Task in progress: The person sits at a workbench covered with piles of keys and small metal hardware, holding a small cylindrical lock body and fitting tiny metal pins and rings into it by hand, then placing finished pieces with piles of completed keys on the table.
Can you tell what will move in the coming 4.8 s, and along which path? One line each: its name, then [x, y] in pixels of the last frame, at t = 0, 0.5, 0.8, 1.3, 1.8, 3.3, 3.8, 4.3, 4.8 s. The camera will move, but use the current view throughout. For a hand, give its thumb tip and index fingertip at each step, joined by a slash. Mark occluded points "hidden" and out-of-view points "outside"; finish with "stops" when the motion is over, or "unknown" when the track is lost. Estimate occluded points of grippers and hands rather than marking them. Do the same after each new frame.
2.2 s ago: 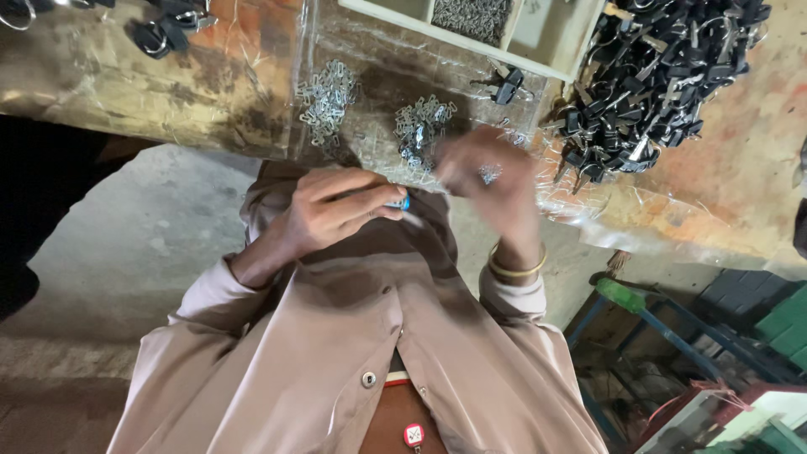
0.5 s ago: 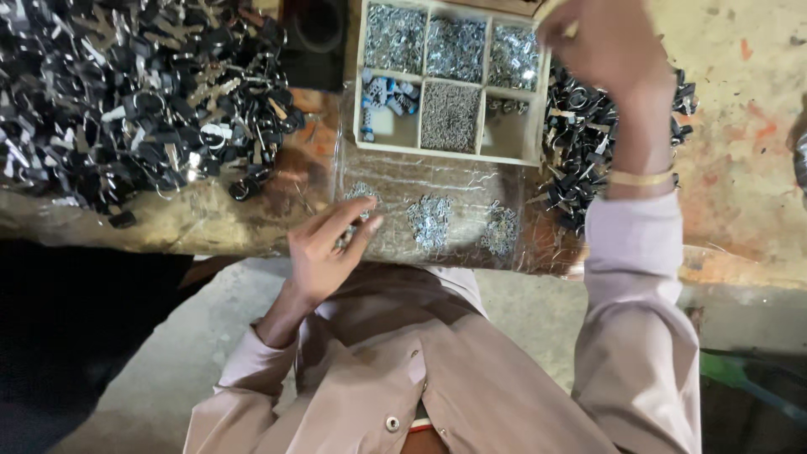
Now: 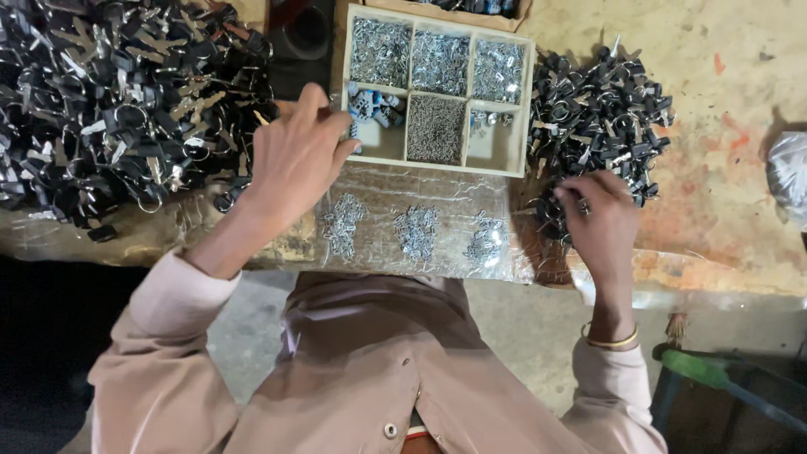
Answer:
small metal lock cylinder with blue end: hidden hidden hidden [384, 139] [431, 123] [425, 132] stops
black-headed keys on a ring: [562, 202] [465, 202] [459, 184] [471, 184] stops
left hand: [356, 143]/[341, 128] [363, 143]/[374, 145] [370, 141]/[386, 134] [371, 140]/[385, 133] [424, 135]/[426, 114] [424, 139]/[420, 122] stops
right hand: [565, 186]/[571, 181] [479, 199]/[477, 187] [462, 201]/[457, 189] [458, 142]/[459, 130] [446, 135]/[449, 124] [438, 131]/[431, 120] stops

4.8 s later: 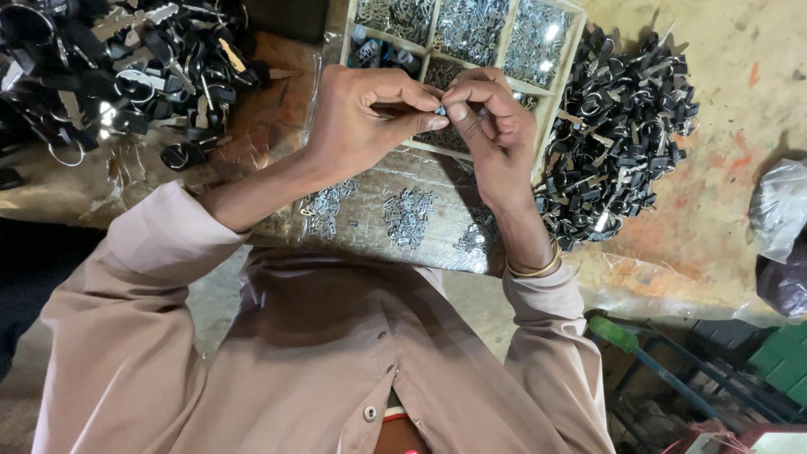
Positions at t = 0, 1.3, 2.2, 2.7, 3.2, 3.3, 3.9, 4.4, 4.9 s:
right hand: [448, 110]/[447, 98] [453, 114]/[455, 100] [471, 95]/[478, 94] [464, 103]/[467, 94] [457, 104]/[459, 96] [457, 103]/[458, 95] [451, 102]/[453, 92] [450, 103]/[451, 94] [473, 103]/[460, 78]

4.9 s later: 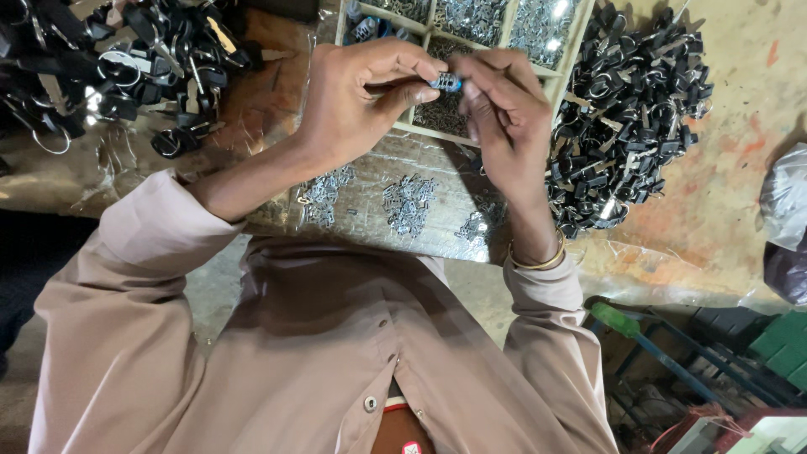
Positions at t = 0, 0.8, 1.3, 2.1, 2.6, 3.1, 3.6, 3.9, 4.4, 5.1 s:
small metal lock cylinder with blue end: [445, 83] [443, 80] [341, 210] [373, 232] [372, 231] [374, 230] [379, 229] [358, 228] [384, 238] [394, 237]
left hand: [431, 88]/[435, 68] [429, 86]/[430, 67] [334, 219]/[327, 195] [365, 244]/[363, 223] [364, 244]/[362, 223] [366, 242]/[364, 223] [369, 243]/[369, 229] [347, 238]/[346, 223] [372, 248]/[372, 233] [382, 251]/[384, 240]
right hand: [477, 86]/[464, 59] [481, 170]/[489, 160] [407, 258]/[421, 245] [415, 241]/[424, 238] [407, 255]/[412, 245] [407, 246]/[412, 240] [392, 242]/[410, 231] [374, 245]/[374, 222] [426, 233]/[434, 229] [401, 251]/[413, 242]

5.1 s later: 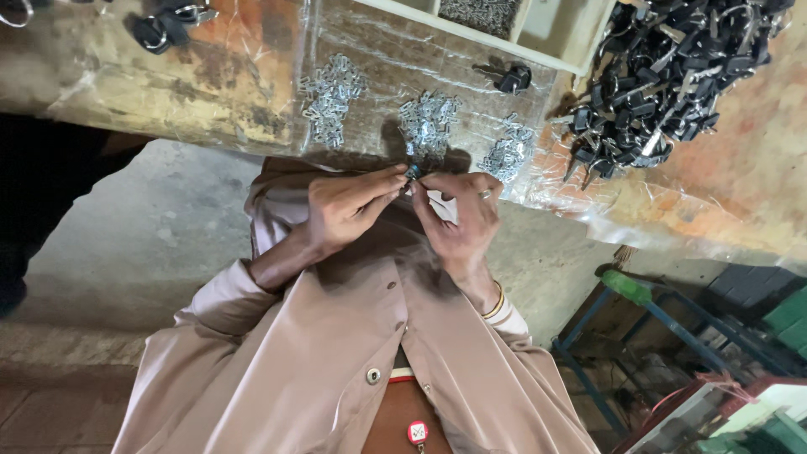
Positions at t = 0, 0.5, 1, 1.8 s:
left hand: [396, 188]/[398, 176] [386, 190]/[388, 174] [382, 187]/[383, 170] [391, 185]/[390, 166]
right hand: [417, 188]/[430, 178] [453, 174]/[479, 143] [444, 198]/[451, 185] [424, 197]/[427, 188]

